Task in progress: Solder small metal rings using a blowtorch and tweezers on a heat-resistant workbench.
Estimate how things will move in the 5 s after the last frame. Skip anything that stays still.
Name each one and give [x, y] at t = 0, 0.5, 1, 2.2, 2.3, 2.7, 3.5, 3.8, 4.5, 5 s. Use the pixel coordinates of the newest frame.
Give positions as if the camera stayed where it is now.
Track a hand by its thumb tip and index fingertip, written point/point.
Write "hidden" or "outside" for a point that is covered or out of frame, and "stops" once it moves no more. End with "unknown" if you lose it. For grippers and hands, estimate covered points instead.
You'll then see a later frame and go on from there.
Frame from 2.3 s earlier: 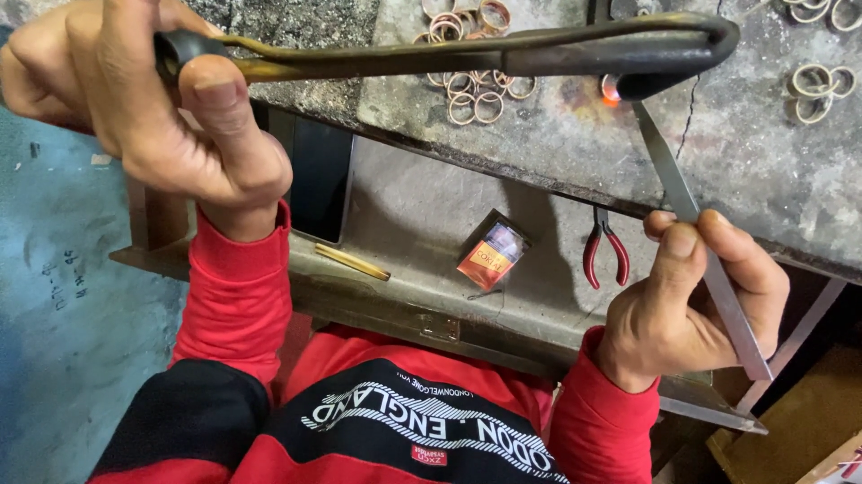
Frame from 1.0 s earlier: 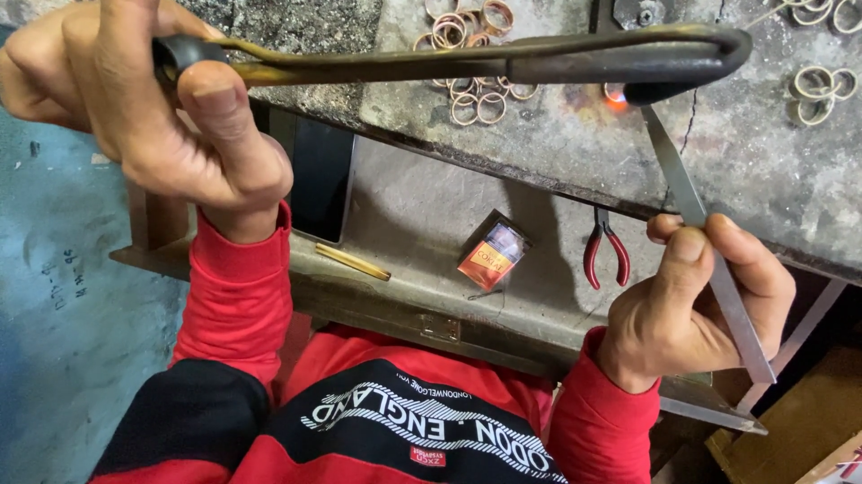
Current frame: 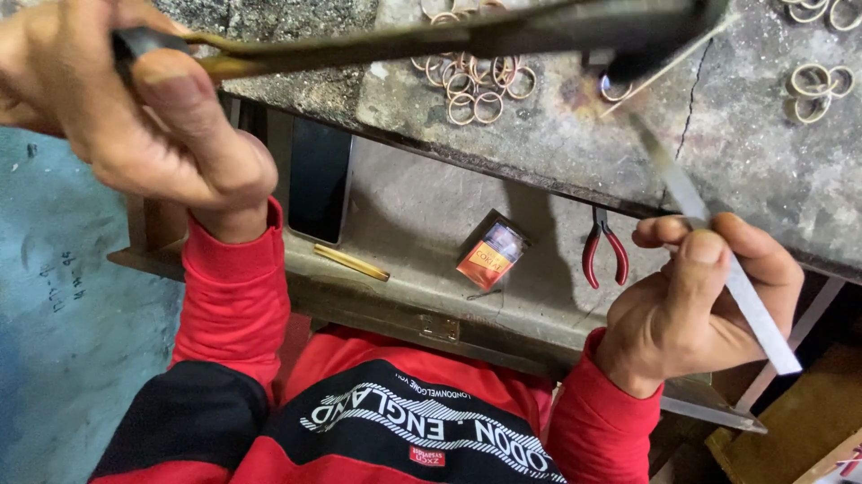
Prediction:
brass blowtorch: [424, 39] [449, 71] [451, 73] [283, 19] [269, 20] [330, 19] [415, 28] [390, 27] [390, 27] [444, 46]
steel tweezers: [711, 242] [702, 242] [701, 244] [757, 284] [723, 283] [662, 248] [715, 248] [733, 270] [717, 270] [740, 247]
small copper-colored ring: [616, 86] [616, 86] [616, 86] [616, 86] [616, 86] [616, 86] [653, 97] [656, 106] stops
thin solder wire: [669, 66] [746, 12] [746, 15] [730, 103] stops
left hand: [158, 71]/outside [200, 93]/outside [200, 96]/outside [140, 69]/outside [139, 67]/outside [141, 77]/outside [186, 72]/outside [163, 68]/outside [165, 66]/outside [194, 78]/[197, 17]
right hand: [712, 237]/[730, 233] [692, 231]/[716, 227] [694, 233]/[716, 231] [773, 295]/[777, 286] [732, 292]/[753, 284] [649, 222]/[671, 216] [721, 249]/[737, 241] [739, 286]/[758, 275] [722, 257]/[742, 247] [721, 218]/[758, 208]

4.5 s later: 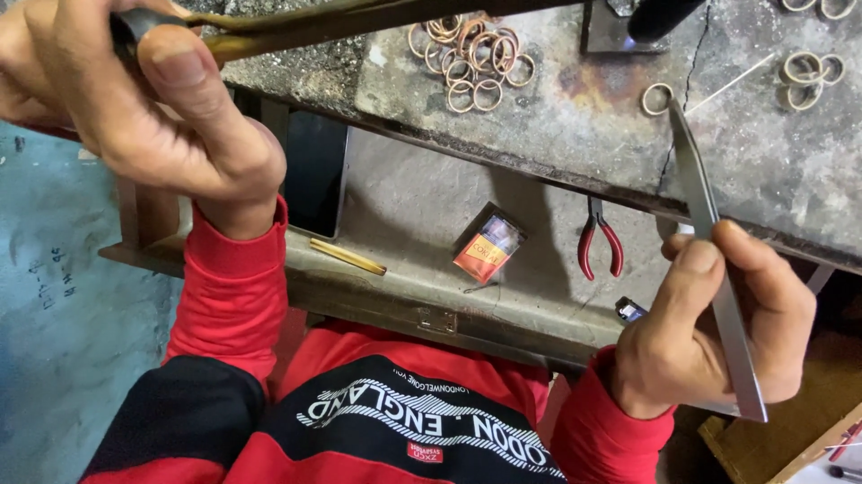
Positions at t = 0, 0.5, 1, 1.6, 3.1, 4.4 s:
brass blowtorch: [391, 13] [444, 33] [447, 34] [444, 48] [453, 76] [442, 53]
steel tweezers: [714, 258] [737, 235] [686, 236] stops
small copper-colored ring: [657, 100] [657, 100] [657, 100] [617, 79] hidden [617, 82]
left hand: [161, 50]/outside [192, 63]/[192, 2] [196, 69]/outside [192, 70]/outside [266, 68]/[235, 2] [188, 60]/[172, 1]
right hand: [719, 245]/[738, 235] [718, 208]/[754, 197] [682, 234]/[704, 224] [675, 235]/[692, 235] stops

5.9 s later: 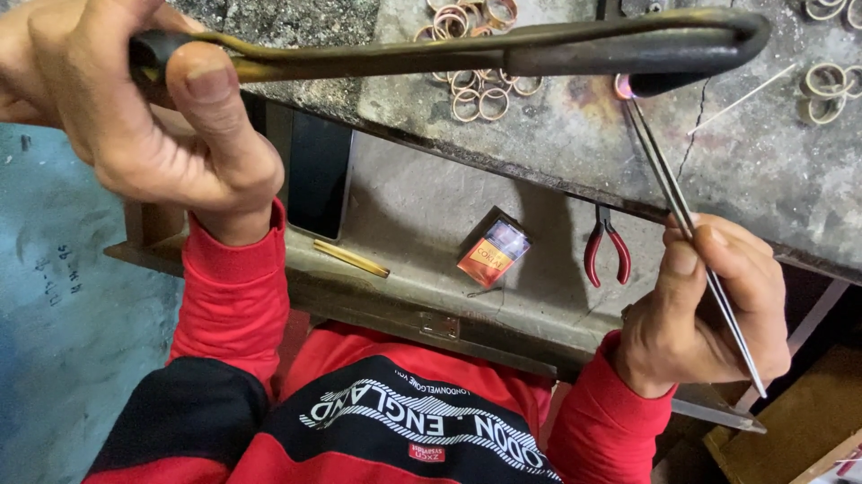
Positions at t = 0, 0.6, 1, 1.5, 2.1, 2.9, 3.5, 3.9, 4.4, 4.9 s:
brass blowtorch: [444, 55] [406, 26] [267, 14] outside outside outside [449, 29] [446, 55] [449, 60] [440, 61]
steel tweezers: [695, 246] [726, 261] [768, 266] [759, 286] [709, 293] [718, 249] [746, 275] [721, 250] [710, 248] [701, 250]
thin solder wire: [742, 98] [742, 98] [742, 98] [742, 98] [664, 97] [628, 101] [681, 76] [724, 57] [733, 46] [750, 31]
left hand: [189, 59]/[173, 5] [166, 53]/outside [105, 61]/outside [86, 65]/outside [79, 25]/outside [186, 23]/outside [183, 54]/outside [166, 82]/outside [160, 84]/outside [148, 94]/outside
right hand: [692, 247]/[705, 242] [728, 272]/[748, 273] [801, 280]/[789, 265] [759, 265]/[801, 259] [718, 272]/[730, 257] [726, 246]/[729, 236] [747, 266]/[769, 285] [725, 263]/[744, 263] [711, 260]/[734, 258] [697, 258]/[725, 257]

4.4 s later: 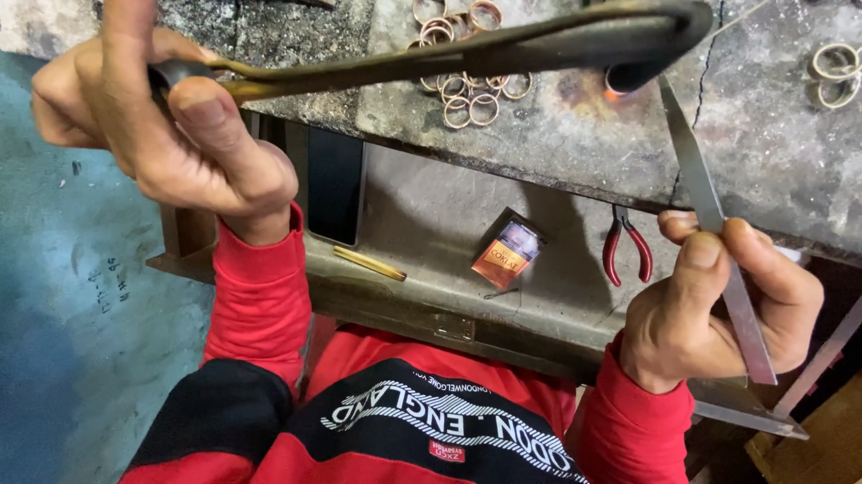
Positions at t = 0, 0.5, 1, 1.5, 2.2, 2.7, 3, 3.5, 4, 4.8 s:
brass blowtorch: [438, 62] [430, 63] [427, 66] [428, 68] [430, 70] [429, 71] [433, 70] [429, 61] [357, 27] [364, 31]
steel tweezers: [714, 229] [705, 231] [701, 233] [700, 235] [697, 239] [696, 241] [707, 239] [706, 241] [713, 241] [734, 309]
thin solder wire: [727, 26] [745, 10] [738, 6] hidden hidden hidden hidden hidden [629, 84] [625, 169]
left hand: [191, 100]/outside [182, 109]/outside [186, 114]/outside [183, 116]/outside [185, 119]/outside [191, 118]/outside [193, 118]/outside [189, 110]/outside [152, 105]/[110, 6] [164, 93]/[118, 2]
right hand: [714, 240]/[739, 237] [700, 239]/[730, 237] [698, 238]/[723, 236] [695, 237]/[724, 236] [697, 237]/[718, 240] [689, 236]/[718, 242] [708, 244]/[733, 241] [703, 241]/[733, 242] [715, 248]/[731, 238] [727, 316]/[735, 303]

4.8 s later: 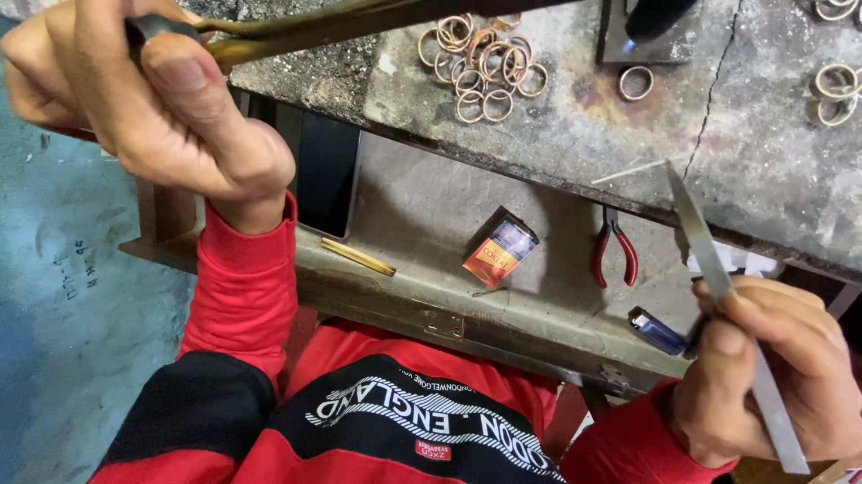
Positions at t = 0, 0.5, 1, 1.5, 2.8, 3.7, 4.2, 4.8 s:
brass blowtorch: [391, 13] [465, 60] [461, 64] [467, 45] [462, 47] [463, 55] [458, 66] [399, 12]
steel tweezers: [734, 313] [705, 257] [731, 257] [702, 253] [702, 251] [697, 256] [791, 294] [763, 225]
thin solder wire: [630, 172] [619, 147] [662, 150] [599, 146] [599, 140] [589, 154] [681, 140] [681, 140]
left hand: [176, 65]/outside [211, 83]/outside [235, 86]/outside [208, 79]/outside [205, 72]/[214, 12] [205, 85]/outside [200, 96]/outside [149, 69]/outside
right hand: [728, 319]/[734, 307] [714, 268]/[730, 267] [743, 280]/[760, 271] [707, 263]/[723, 260] [703, 258]/[722, 256] [698, 262]/[718, 263] [797, 312]/[804, 296] [760, 213]/[780, 206]

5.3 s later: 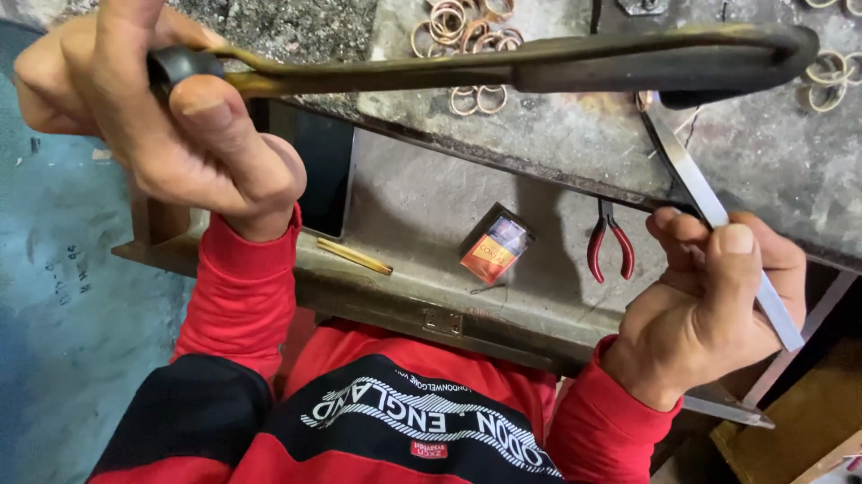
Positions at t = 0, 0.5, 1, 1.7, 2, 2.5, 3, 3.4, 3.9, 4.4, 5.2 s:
brass blowtorch: [478, 70] [480, 83] [477, 83] [431, 11] [475, 68] [474, 72] [466, 78] [465, 79] [463, 82] [419, 7] [419, 7]
steel tweezers: [719, 226] [720, 231] [719, 230] [748, 259] [755, 266] [745, 269] [737, 273] [741, 268] [740, 256] [669, 242] [716, 267]
small copper-colored ring: [646, 100] [642, 112] [641, 113] [700, 118] [707, 113] [698, 116] [693, 123] [692, 127] [690, 131] [643, 95] [647, 107]
left hand: [196, 107]/outside [211, 112]/outside [206, 113]/outside [184, 63]/outside [210, 98]/outside [207, 104]/outside [192, 112]/outside [190, 109]/outside [185, 112]/outside [156, 69]/outside [164, 68]/outside
right hand: [738, 231]/[737, 231] [738, 229]/[736, 232] [736, 232]/[735, 232] [763, 288]/[761, 288] [764, 299]/[757, 305] [762, 298]/[773, 292] [755, 305]/[777, 299] [755, 299]/[758, 295] [757, 286]/[758, 273] [660, 264]/[667, 267] [705, 283]/[737, 275]

